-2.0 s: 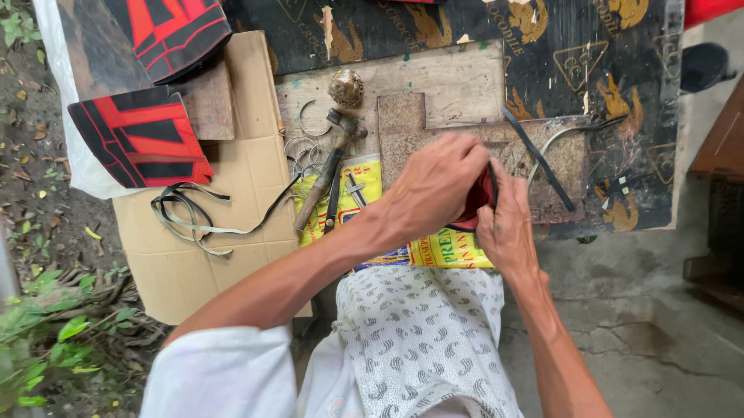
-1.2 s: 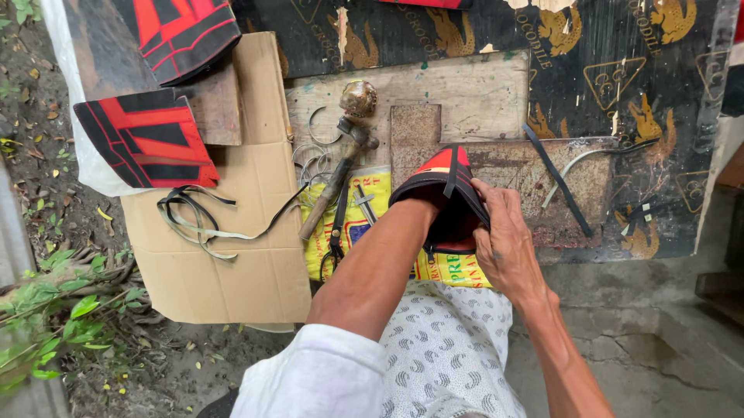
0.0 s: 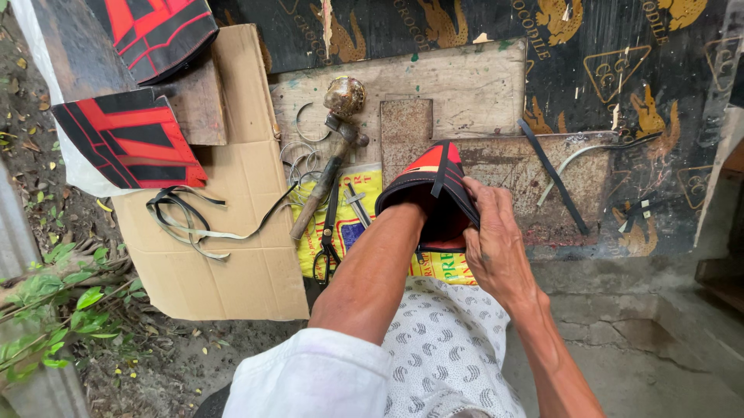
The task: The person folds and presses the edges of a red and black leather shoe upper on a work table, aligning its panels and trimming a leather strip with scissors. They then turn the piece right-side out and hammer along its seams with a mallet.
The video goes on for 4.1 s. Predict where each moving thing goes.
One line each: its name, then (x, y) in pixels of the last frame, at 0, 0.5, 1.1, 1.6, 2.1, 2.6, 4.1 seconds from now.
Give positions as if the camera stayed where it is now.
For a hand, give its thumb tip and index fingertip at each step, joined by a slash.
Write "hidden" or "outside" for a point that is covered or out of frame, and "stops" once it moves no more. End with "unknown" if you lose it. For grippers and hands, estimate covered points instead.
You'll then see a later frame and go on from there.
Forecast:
red and black leather shoe upper: (434, 192) (440, 186) (440, 188) (438, 190) (439, 190) (444, 189) (437, 174)
left hand: (455, 187)/(459, 167) (450, 228)/(472, 207) (482, 197)/(492, 176) (479, 202)/(489, 181) (482, 192)/(488, 175) (480, 184)/(484, 169) (472, 163)/(473, 147)
right hand: (479, 229)/(467, 178) (479, 213)/(471, 163) (481, 209)/(467, 163) (478, 211)/(464, 165) (469, 191)/(459, 156) (475, 184)/(455, 149) (468, 167)/(454, 136)

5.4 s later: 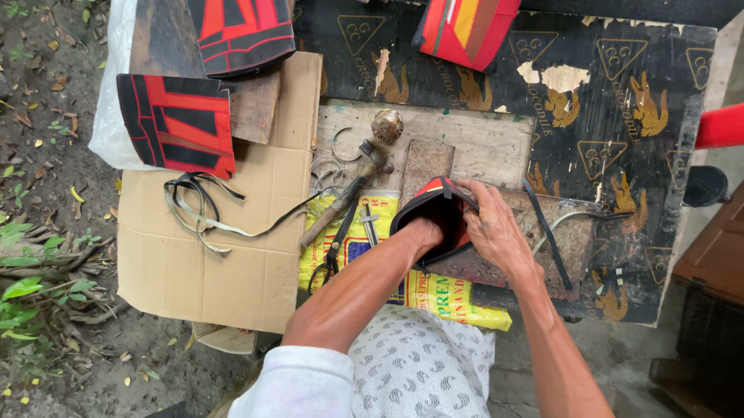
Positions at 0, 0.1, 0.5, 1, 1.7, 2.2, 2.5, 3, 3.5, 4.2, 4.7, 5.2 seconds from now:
red and black leather shoe upper: (437, 215) (440, 214) (433, 215) (433, 213) (432, 215) (464, 214) (470, 225) (465, 224) (456, 220) (455, 228) (461, 233) (470, 232)
metal-headed hammer with wooden handle: (344, 195) (344, 195) (344, 195) (344, 195) (344, 195) (344, 195) (368, 165) (367, 164) (370, 129) (458, 195) (465, 202) (470, 200)
left hand: (468, 213)/(469, 200) (468, 213)/(469, 200) (464, 215)/(465, 204) (464, 211)/(465, 201) (463, 212)/(464, 204) (455, 248)/(456, 246) (382, 156)/(377, 156) (377, 166)/(367, 165) (316, 140)/(392, 142) (480, 212)/(478, 189) (474, 212)/(483, 195) (473, 212)/(481, 193)
right hand: (470, 213)/(461, 181) (470, 212)/(462, 181) (468, 215)/(459, 182) (468, 213)/(459, 180) (467, 210)/(457, 176) (450, 285)/(456, 251) (446, 269)/(450, 241) (452, 275)/(437, 237) (434, 265)/(433, 245) (421, 263)/(420, 243) (422, 267)/(421, 251) (427, 262)/(433, 252)

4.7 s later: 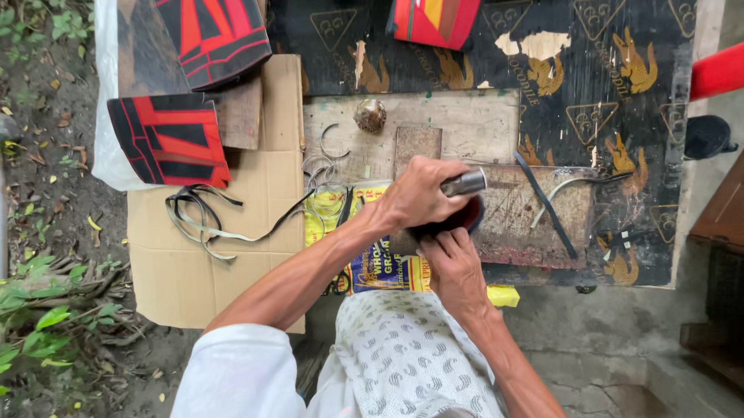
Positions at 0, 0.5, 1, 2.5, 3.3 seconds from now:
red and black leather shoe upper: (460, 218) (469, 216) (467, 183) (456, 174) (455, 184)
metal-headed hammer with wooden handle: (458, 186) (463, 183) (464, 202) (466, 211) (460, 222)
left hand: (469, 195)/(476, 177) (468, 195)/(474, 176) (469, 214)/(475, 199) (467, 223)/(474, 204) (460, 232)/(471, 216)
right hand: (425, 257)/(422, 240) (430, 250)/(433, 240) (447, 247)/(443, 235) (449, 241)/(456, 240) (445, 252)/(450, 246)

